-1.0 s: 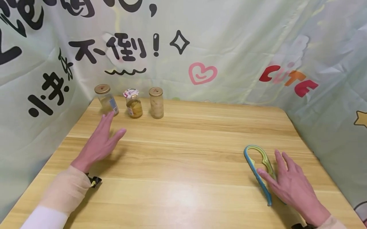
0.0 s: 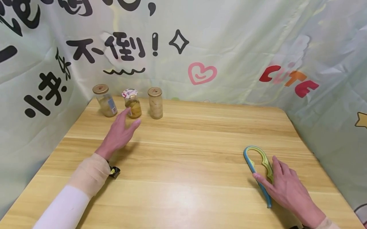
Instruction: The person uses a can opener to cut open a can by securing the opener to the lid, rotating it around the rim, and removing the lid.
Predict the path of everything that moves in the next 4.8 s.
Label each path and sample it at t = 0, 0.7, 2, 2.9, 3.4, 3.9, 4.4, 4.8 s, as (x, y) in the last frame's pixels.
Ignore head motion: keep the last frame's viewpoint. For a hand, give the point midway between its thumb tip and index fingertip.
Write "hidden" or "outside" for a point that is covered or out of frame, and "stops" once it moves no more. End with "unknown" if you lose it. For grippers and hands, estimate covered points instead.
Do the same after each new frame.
slim clear glass jar: (156, 106) (156, 106) (156, 106) (157, 104) (159, 106) (170, 110) (182, 118) (191, 124)
gold metal jar lid: (155, 92) (155, 92) (155, 92) (156, 91) (157, 93) (168, 97) (182, 104) (192, 110)
left hand: (136, 113) (147, 109) (158, 98) (161, 93) (164, 96) (176, 101) (190, 108) (200, 114)

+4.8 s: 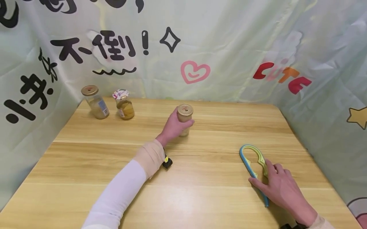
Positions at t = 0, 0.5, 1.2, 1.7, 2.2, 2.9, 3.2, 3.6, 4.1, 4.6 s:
slim clear glass jar: (184, 124) (194, 133) (199, 141) (206, 144) (210, 145) stops
gold metal jar lid: (185, 110) (196, 119) (202, 129) (210, 132) (215, 134) stops
blue and yellow-green jar opener: (259, 170) (259, 170) (257, 171) (257, 167) (256, 148) (246, 132) (235, 136) (230, 135) stops
left hand: (194, 114) (205, 124) (212, 136) (219, 139) (224, 141) stops
right hand: (263, 171) (263, 169) (260, 177) (260, 171) (262, 149) (249, 137) (241, 142) (236, 142) stops

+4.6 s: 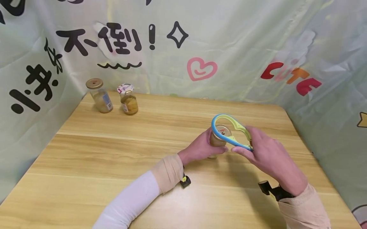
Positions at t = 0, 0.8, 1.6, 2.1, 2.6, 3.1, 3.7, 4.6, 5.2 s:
right hand: (243, 141) (241, 145) stops

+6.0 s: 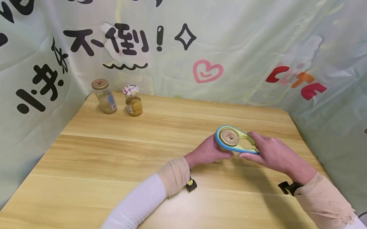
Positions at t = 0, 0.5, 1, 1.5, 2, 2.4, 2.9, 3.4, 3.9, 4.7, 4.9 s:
gold metal jar lid: (229, 137) (230, 137) (229, 137) (229, 137) (230, 137) (230, 137) (230, 137) (229, 137) (230, 136) (241, 134) (248, 135)
blue and yellow-green jar opener: (244, 142) (245, 143) (246, 142) (246, 141) (246, 141) (246, 140) (246, 140) (245, 139) (246, 136) (257, 137) (263, 141)
right hand: (247, 149) (249, 150) (250, 149) (250, 148) (251, 148) (250, 147) (250, 146) (250, 145) (251, 142) (262, 145) (267, 149)

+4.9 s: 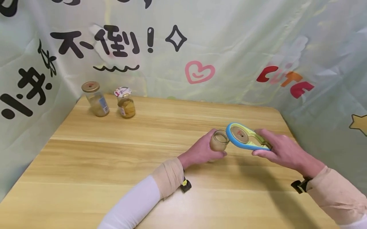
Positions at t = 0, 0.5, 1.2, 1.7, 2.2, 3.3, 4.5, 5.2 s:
gold metal jar lid: (240, 134) (245, 142) (248, 139) (242, 150) (244, 164) stops
blue and yellow-green jar opener: (254, 140) (254, 148) (254, 158) (248, 171) (254, 182) (253, 176) stops
right hand: (258, 147) (258, 156) (259, 160) (254, 171) (261, 179) (260, 173) (256, 172) (256, 172)

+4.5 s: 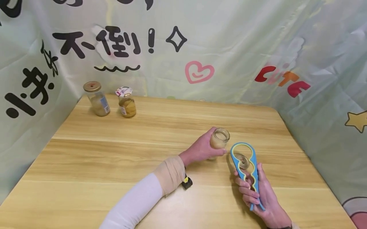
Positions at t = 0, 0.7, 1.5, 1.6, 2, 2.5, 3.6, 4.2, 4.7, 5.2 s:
left hand: (229, 143) (230, 143) (230, 142) (228, 142) (214, 128) (183, 111) (115, 93) (129, 93) (131, 93) (133, 95)
right hand: (254, 169) (254, 169) (251, 170) (251, 170) (249, 168) (246, 168) (251, 168) (250, 170) stops

